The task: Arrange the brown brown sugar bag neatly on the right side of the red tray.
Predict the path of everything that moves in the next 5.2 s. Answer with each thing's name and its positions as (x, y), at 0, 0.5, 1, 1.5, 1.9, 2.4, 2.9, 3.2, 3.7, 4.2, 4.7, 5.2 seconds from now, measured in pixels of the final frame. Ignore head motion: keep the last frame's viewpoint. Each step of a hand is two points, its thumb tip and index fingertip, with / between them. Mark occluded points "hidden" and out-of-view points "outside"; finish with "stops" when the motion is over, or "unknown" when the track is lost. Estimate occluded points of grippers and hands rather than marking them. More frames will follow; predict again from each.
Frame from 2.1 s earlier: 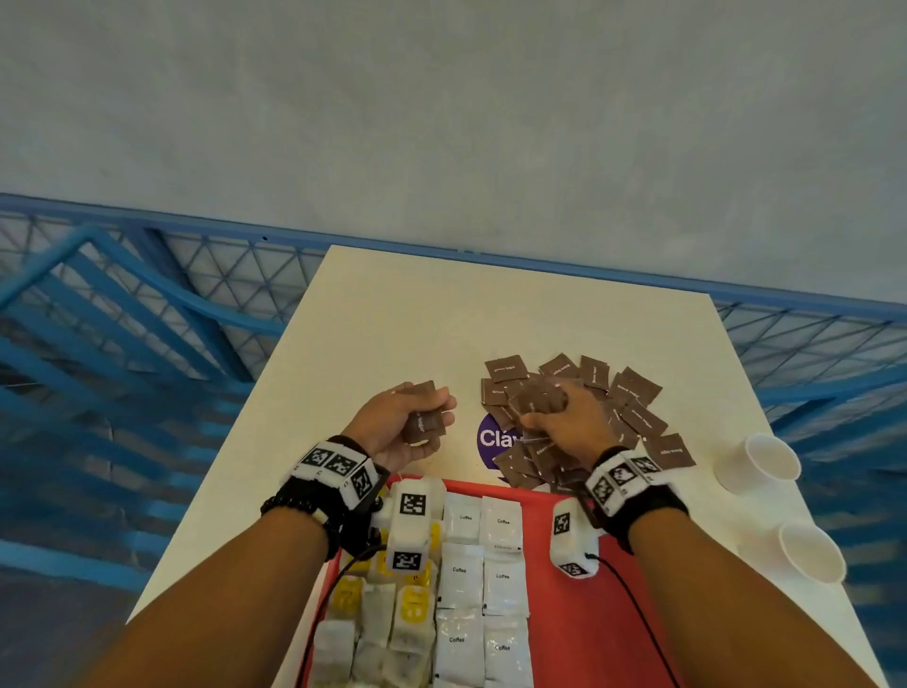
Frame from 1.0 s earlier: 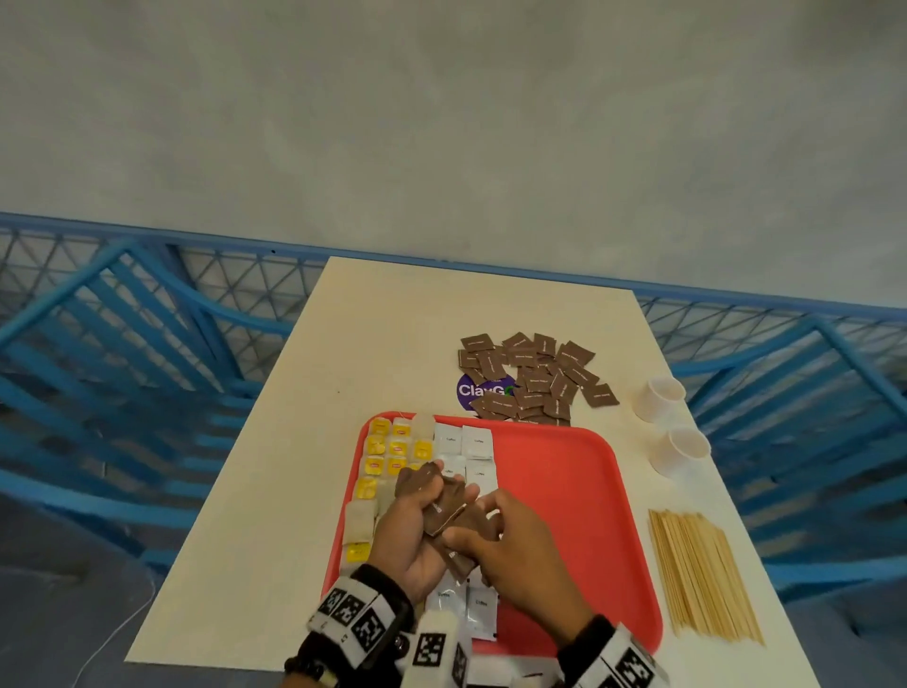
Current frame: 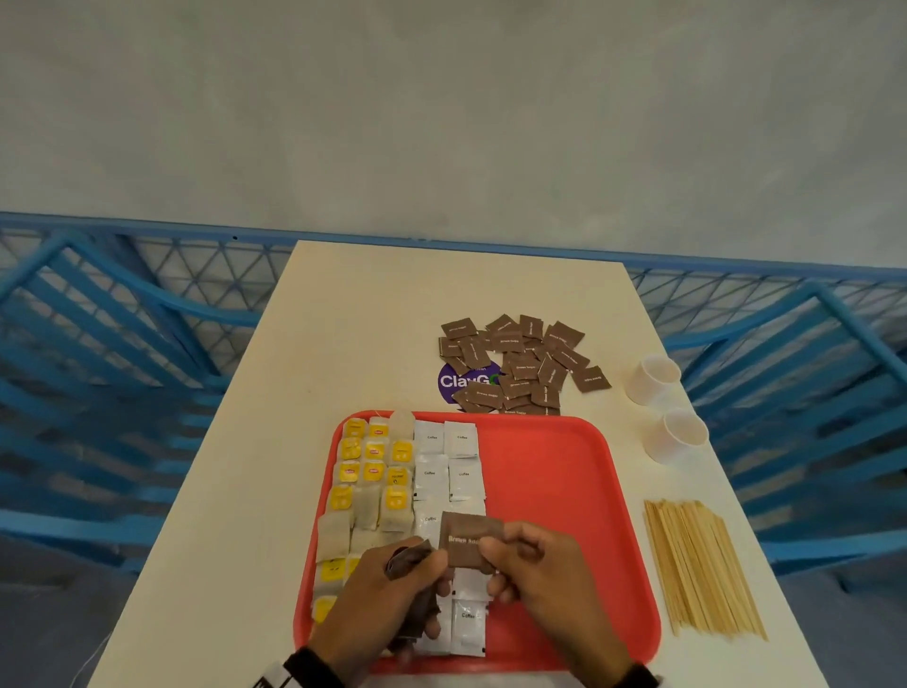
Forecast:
first bunch of brown sugar packets: (411, 584) (398, 574) (398, 561) (440, 511) (456, 528) (432, 541) (427, 541) (422, 530) (412, 551) (408, 537) (468, 517) (437, 544)
brown sugar packet: (469, 542) (499, 440) stops
brown sugar packet: hidden hidden hidden hidden (479, 510) (495, 509) (490, 536) (513, 502) (530, 438) stops
brown sugar packet: hidden hidden hidden hidden hidden hidden hidden hidden hidden hidden (494, 497) (500, 561)
left hand: (450, 551)/(450, 580) (431, 543)/(433, 569) (426, 521)/(438, 545) (428, 450)/(467, 458) (471, 469)/(499, 485) (469, 507)/(469, 535) (473, 518)/(458, 543) (457, 504)/(450, 534) (446, 520)/(441, 554) (429, 499)/(440, 524) (483, 475)/(495, 486) (491, 508)/(476, 538)
right hand: (483, 546)/(485, 551) (507, 436)/(515, 447) (502, 436)/(522, 439) (436, 529)/(465, 497) (479, 497)/(484, 516) (491, 518)/(488, 528) (502, 498)/(491, 512) (522, 496)/(520, 500) (535, 433)/(542, 444) (528, 439)/(555, 440) (488, 501)/(498, 531) (519, 521)/(544, 566)

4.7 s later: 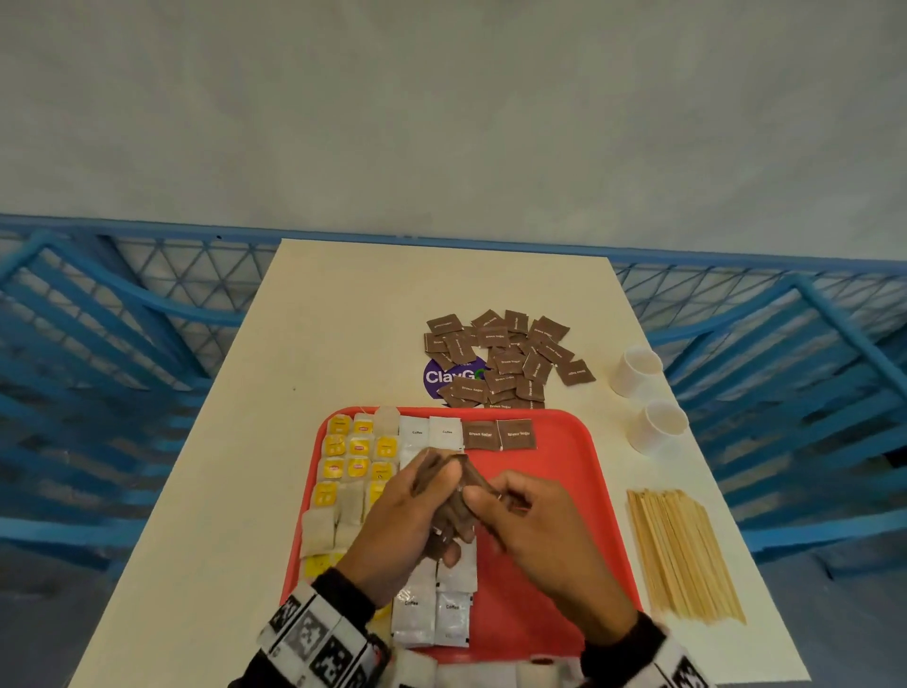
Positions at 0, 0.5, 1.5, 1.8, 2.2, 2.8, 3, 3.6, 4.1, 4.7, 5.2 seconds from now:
first bunch of brown sugar packets: (446, 508) (414, 534) (413, 529) (383, 546) (397, 545) (397, 537) (392, 540) (433, 522) (424, 537) (433, 537) (415, 546)
brown sugar packet: (471, 487) (475, 547) (503, 469) (484, 463) stops
brown sugar packet: hidden hidden hidden hidden hidden hidden hidden hidden (478, 520) (483, 517) (526, 461)
left hand: (461, 465)/(474, 476) (468, 498)/(454, 527) (448, 505)/(443, 527) (421, 522)/(419, 535) (430, 513)/(436, 531) (405, 503)/(436, 504) (398, 499)/(432, 502) (454, 490)/(452, 485) (459, 505)/(450, 519) (460, 501)/(458, 524) (432, 507)/(435, 535)
right hand: (467, 491)/(476, 521) (496, 510)/(519, 553) (508, 470)/(513, 481) (490, 459)/(504, 476) (495, 462)/(508, 465) (479, 483)/(486, 465) (477, 480)/(488, 461) (461, 497)/(471, 513) (481, 485)/(475, 501) (503, 511)/(508, 523) (534, 458)/(537, 467)

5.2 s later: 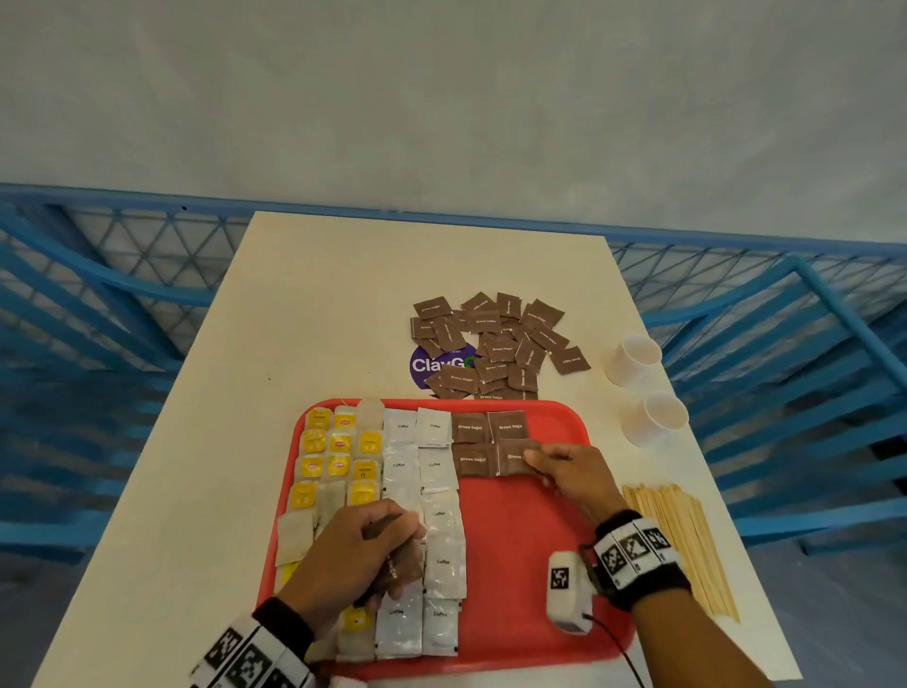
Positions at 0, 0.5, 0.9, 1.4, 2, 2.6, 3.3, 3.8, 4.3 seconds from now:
first bunch of brown sugar packets: (398, 559) (391, 569) (393, 547) (431, 554) (413, 611) (416, 621) (365, 601) (372, 610) (415, 589)
brown sugar packet: hidden hidden hidden (444, 553) (468, 556) (479, 579) (481, 496) stops
left hand: (417, 516)/(420, 545) (411, 528)/(415, 555) (401, 529)/(427, 512) (446, 513)/(449, 512) (443, 538)/(473, 554) (461, 581)/(447, 630) (398, 555)/(398, 596) (401, 546)/(408, 583) (400, 491)/(456, 525)
right hand: (525, 454)/(529, 464) (519, 454)/(539, 451) (528, 444)/(540, 447) (464, 537)/(471, 559) (477, 586)/(480, 628) (503, 563)/(483, 593) (487, 497)/(501, 511) (477, 518)/(506, 502) (434, 588)/(458, 600)

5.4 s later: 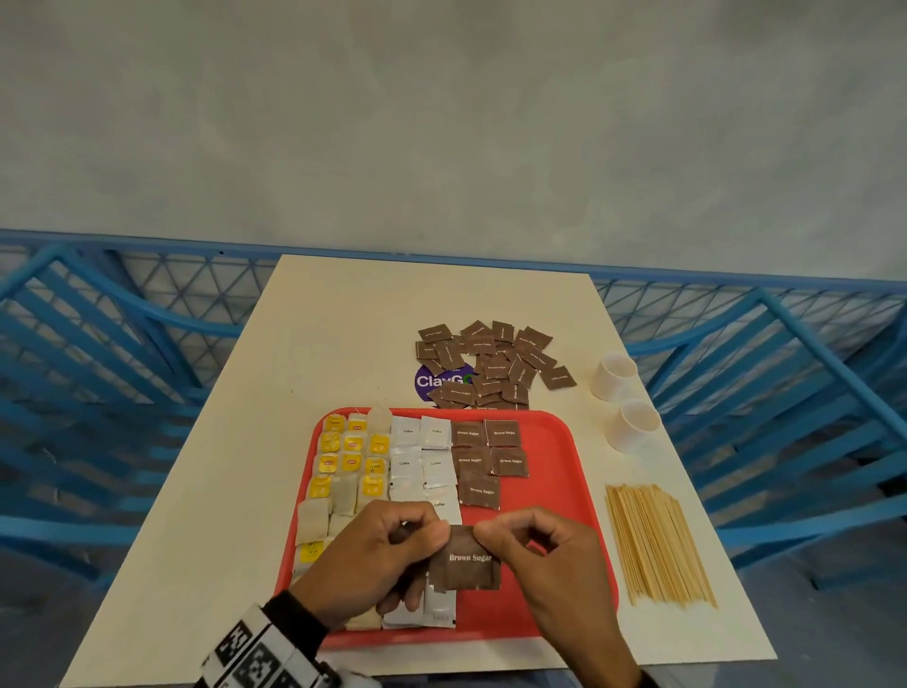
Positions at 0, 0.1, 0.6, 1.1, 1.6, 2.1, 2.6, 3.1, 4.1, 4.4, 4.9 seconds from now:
first bunch of brown sugar packets: (408, 556) (406, 558) (398, 571) (420, 528) hidden hidden hidden hidden hidden hidden hidden
brown sugar packet: (465, 559) (462, 557) (497, 533) (509, 497) (514, 492) stops
brown sugar packet: hidden hidden hidden hidden hidden hidden (482, 483) (470, 503) (483, 548) (490, 542) (483, 532)
left hand: (453, 524)/(440, 563) (452, 526)/(438, 562) (455, 567)/(442, 597) (457, 521)/(445, 541) (479, 491)/(481, 493) (479, 488)/(480, 484) (488, 499)/(498, 444) (458, 475)/(460, 514) (463, 525)/(459, 537) (464, 539)/(465, 556) (427, 537)/(420, 558)
right hand: (477, 532)/(482, 541) (488, 525)/(502, 539) (517, 514)/(505, 544) (520, 497)/(515, 510) (524, 489)/(535, 500) (520, 490)/(533, 494) (521, 452)/(522, 460) (479, 478)/(476, 500) (479, 502)/(484, 547) (515, 511)/(507, 552) (495, 520)/(502, 541)

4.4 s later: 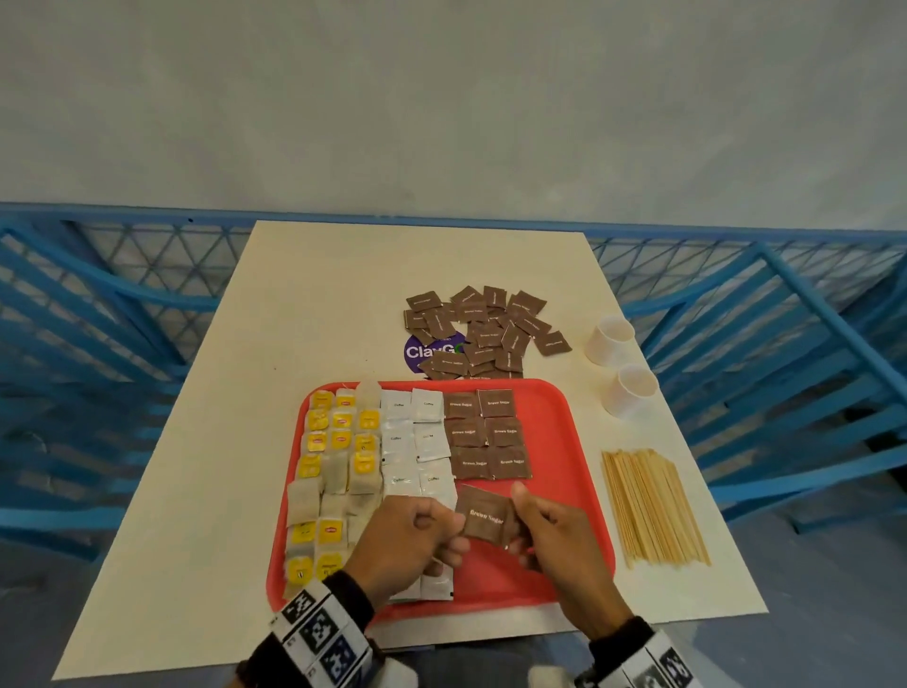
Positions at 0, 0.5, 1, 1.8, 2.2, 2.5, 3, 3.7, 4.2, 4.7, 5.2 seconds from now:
brown sugar packet: (486, 516) (479, 502) stops
second bunch of brown sugar packets: hidden hidden hidden (465, 364) (465, 364) (459, 362) (471, 359) (470, 354) (463, 352) (502, 300) (495, 389)
left hand: (459, 515)/(461, 533) (422, 514)/(415, 535) (447, 499)/(435, 511) (438, 440)/(421, 469) (411, 363)/(393, 372) (453, 359)/(422, 353) (459, 369)/(440, 361) (440, 346)/(450, 333) (450, 354)/(456, 361) (426, 308)/(434, 317) (446, 427)/(429, 437)
right hand: (511, 486)/(503, 527) (490, 492)/(499, 512) (478, 496)/(489, 487) (487, 393)/(508, 420) (476, 351)/(489, 330) (468, 355)/(471, 343) (478, 347)/(497, 348) (455, 354)/(492, 355) (467, 348)/(472, 346) (496, 292)/(508, 290) (485, 377)/(478, 376)

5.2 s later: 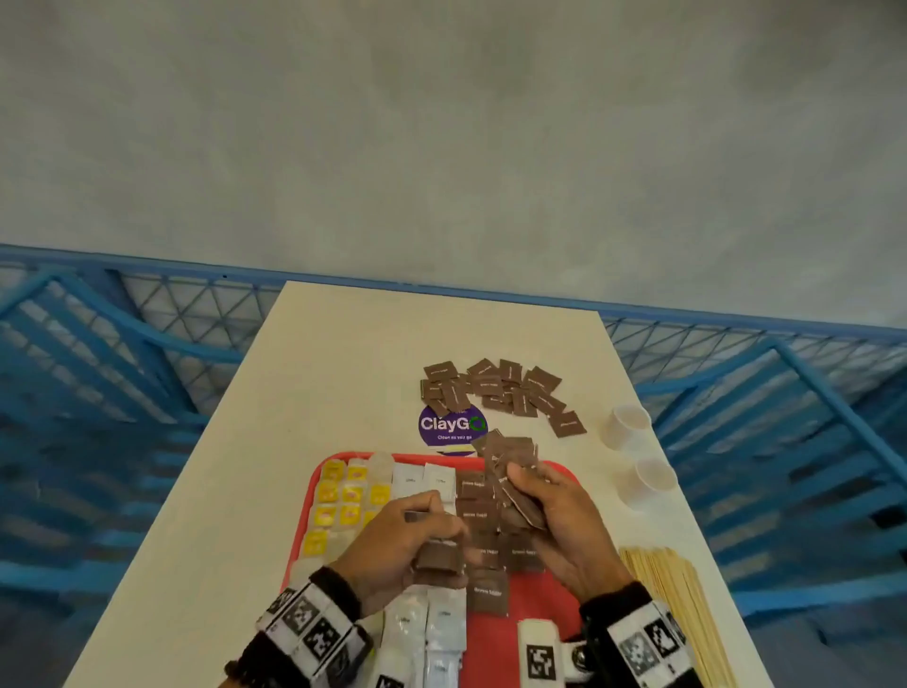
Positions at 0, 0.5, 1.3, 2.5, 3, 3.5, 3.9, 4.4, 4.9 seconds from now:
second bunch of brown sugar packets: (514, 482) (414, 658) (392, 639) (428, 611) (424, 653) (397, 658) (401, 647) (422, 603) (418, 596)
brown sugar packet: hidden hidden (452, 637) (492, 641) (494, 632) (525, 598) (524, 597) hidden hidden
brown sugar packet: hidden hidden hidden hidden hidden hidden hidden (445, 570) (483, 557)
left hand: (464, 522)/(447, 534) (423, 578)/(480, 624) (432, 595)/(431, 610) (473, 612)/(451, 628) (471, 631)/(449, 654) (441, 642)/(421, 659) (425, 610)/(443, 617) (455, 567)/(463, 578) (466, 584)/(458, 583)
right hand: (506, 471)/(497, 466) (401, 675)/(414, 620) (494, 592)/(488, 582) (489, 593)/(523, 648) (504, 634)/(504, 650) (535, 587)/(542, 598) (535, 578)/(549, 583) (444, 601)/(461, 620) (498, 578)/(479, 630)

